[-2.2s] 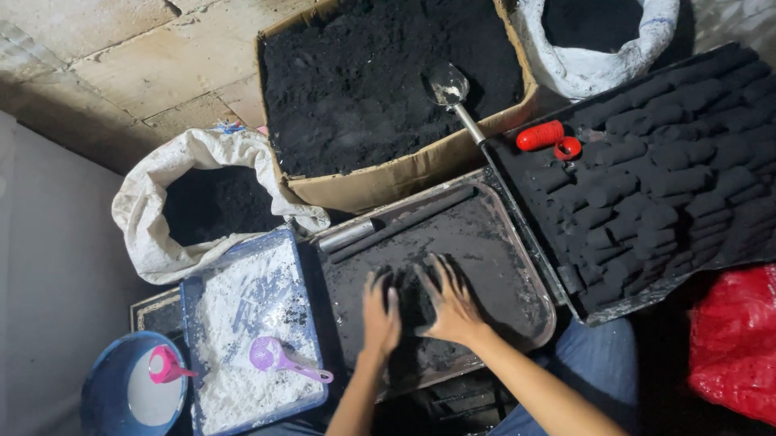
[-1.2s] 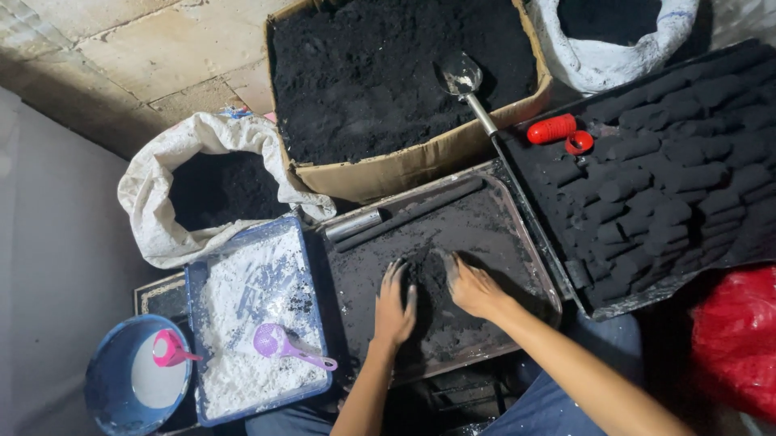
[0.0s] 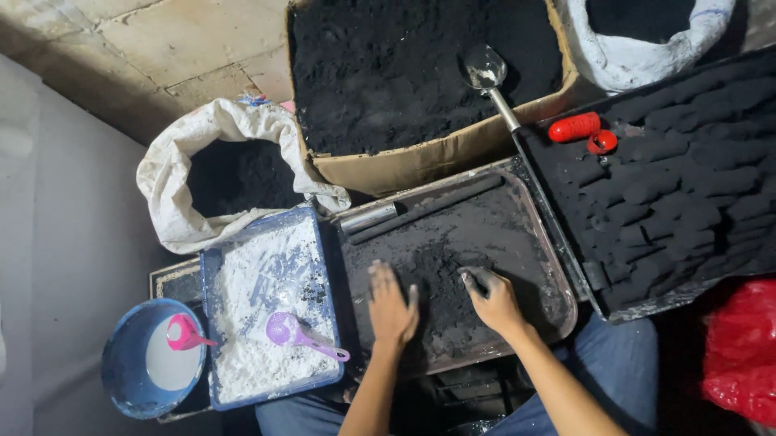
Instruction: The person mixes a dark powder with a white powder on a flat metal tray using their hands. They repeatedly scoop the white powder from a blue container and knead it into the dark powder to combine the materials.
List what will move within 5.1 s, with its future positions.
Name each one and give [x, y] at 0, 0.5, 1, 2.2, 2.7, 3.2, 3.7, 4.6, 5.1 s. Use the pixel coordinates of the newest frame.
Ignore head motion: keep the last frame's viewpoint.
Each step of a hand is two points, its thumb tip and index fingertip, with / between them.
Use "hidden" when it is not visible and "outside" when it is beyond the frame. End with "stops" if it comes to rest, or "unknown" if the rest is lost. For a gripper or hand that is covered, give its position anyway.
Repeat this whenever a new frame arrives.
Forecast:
left hand: [415, 286]/[388, 263] [395, 289]/[373, 267] [434, 275]/[433, 250] [448, 281]/[441, 249] [425, 274]/[420, 268] [423, 277]/[415, 268] [427, 274]/[435, 268] [440, 276]/[436, 268] [429, 269]/[425, 264]
right hand: [466, 273]/[461, 271] [446, 325]/[449, 255] [443, 289]/[440, 276] [454, 304]/[450, 287] [462, 286]/[469, 261] [461, 290]/[467, 272] [457, 295]/[465, 275] stops

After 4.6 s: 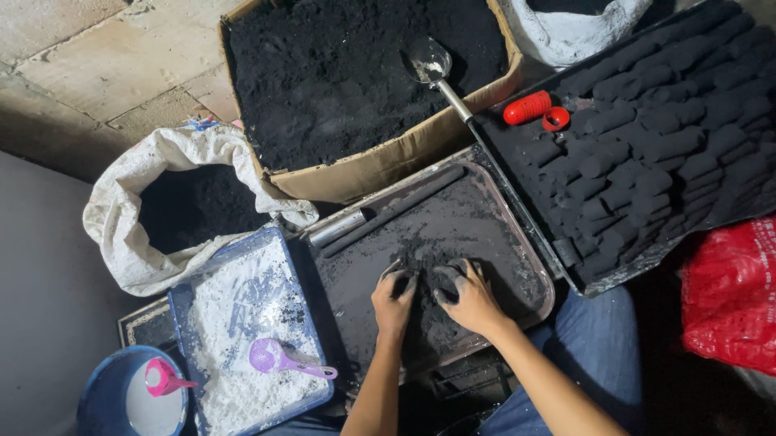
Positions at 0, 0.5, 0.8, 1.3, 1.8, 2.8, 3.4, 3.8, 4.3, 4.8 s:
left hand: [414, 278]/[409, 271] [402, 273]/[398, 268] [394, 275]/[396, 282] [416, 278]/[417, 254] [408, 272]/[406, 254] [432, 282]/[424, 278] [430, 286]/[424, 280] [419, 272]/[424, 274] [415, 274]/[420, 268] [410, 270]/[408, 264]
right hand: [436, 295]/[440, 273] [433, 296]/[438, 272] [424, 311]/[442, 260] [433, 281]/[429, 274] [437, 275]/[445, 264] [458, 280]/[463, 281] [449, 296]/[446, 279] [464, 341]/[453, 320] [445, 316]/[453, 259] [429, 304]/[425, 260]

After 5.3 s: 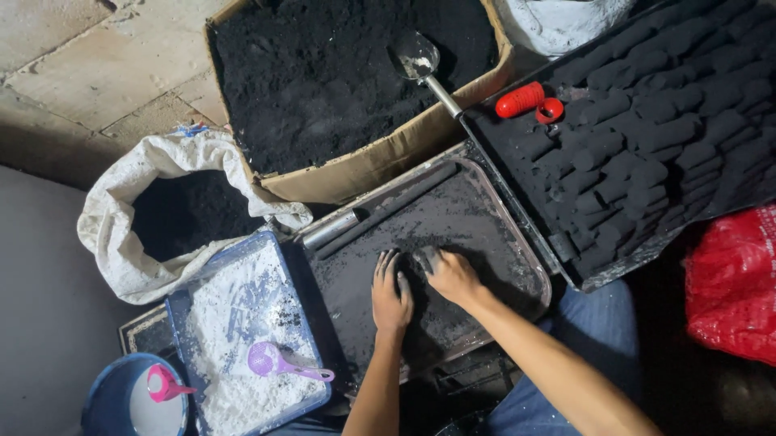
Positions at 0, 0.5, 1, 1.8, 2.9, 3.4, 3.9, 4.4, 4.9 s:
right hand: [425, 269]/[429, 258] [431, 275]/[440, 269] [439, 272]/[442, 264] [443, 270]/[454, 272] [428, 267]/[426, 256] [431, 311]/[435, 250] [422, 285]/[419, 282] [434, 281]/[431, 244] [425, 269]/[430, 266]

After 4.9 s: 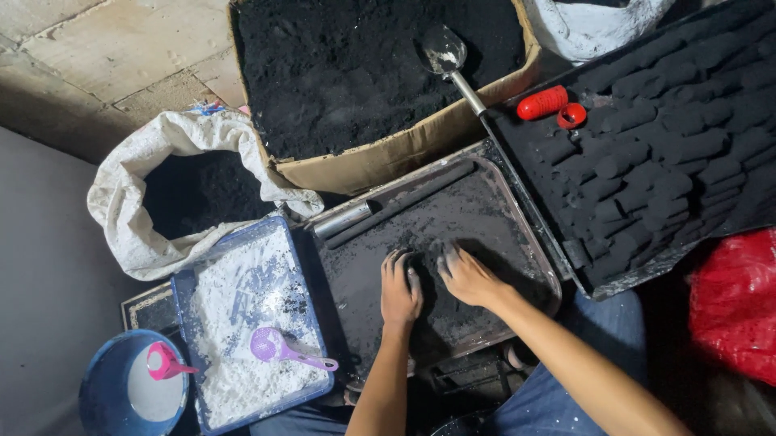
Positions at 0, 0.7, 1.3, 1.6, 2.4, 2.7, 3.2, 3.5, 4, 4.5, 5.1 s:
left hand: [410, 270]/[409, 254] [408, 269]/[407, 254] [408, 270]/[407, 255] [416, 270]/[414, 257] [438, 292]/[435, 267] [431, 281]/[428, 273] [423, 283]/[421, 263] [416, 270]/[414, 258] [402, 273]/[404, 253] [406, 288]/[382, 264] [408, 267]/[411, 245]
right hand: [436, 267]/[441, 264] [448, 269]/[445, 264] [443, 268]/[448, 257] [447, 265]/[448, 261] [451, 299]/[450, 277] [452, 284]/[456, 262] [447, 305]/[456, 274] [456, 294]/[457, 281] [453, 317]/[459, 281] [440, 332]/[444, 258] [431, 285]/[428, 274]

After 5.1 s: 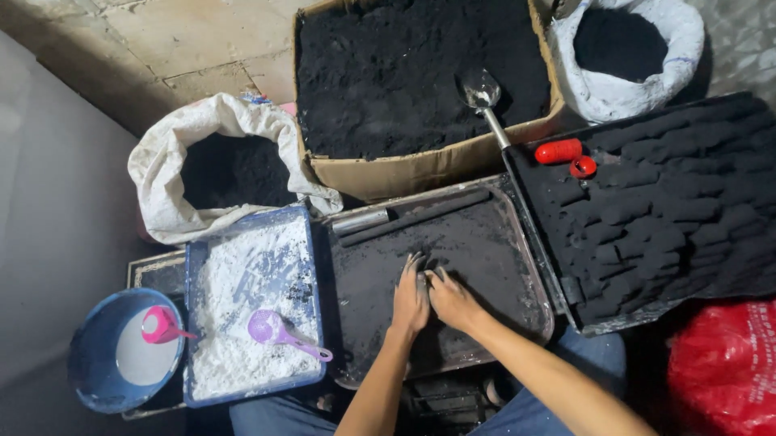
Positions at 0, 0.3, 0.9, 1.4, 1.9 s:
left hand: [419, 275]/[423, 256] [425, 294]/[420, 270] [410, 313]/[408, 288] stops
right hand: [432, 300]/[430, 289] [433, 289]/[432, 272] [438, 284]/[440, 273] [450, 288]/[458, 282] [460, 296]/[450, 280]

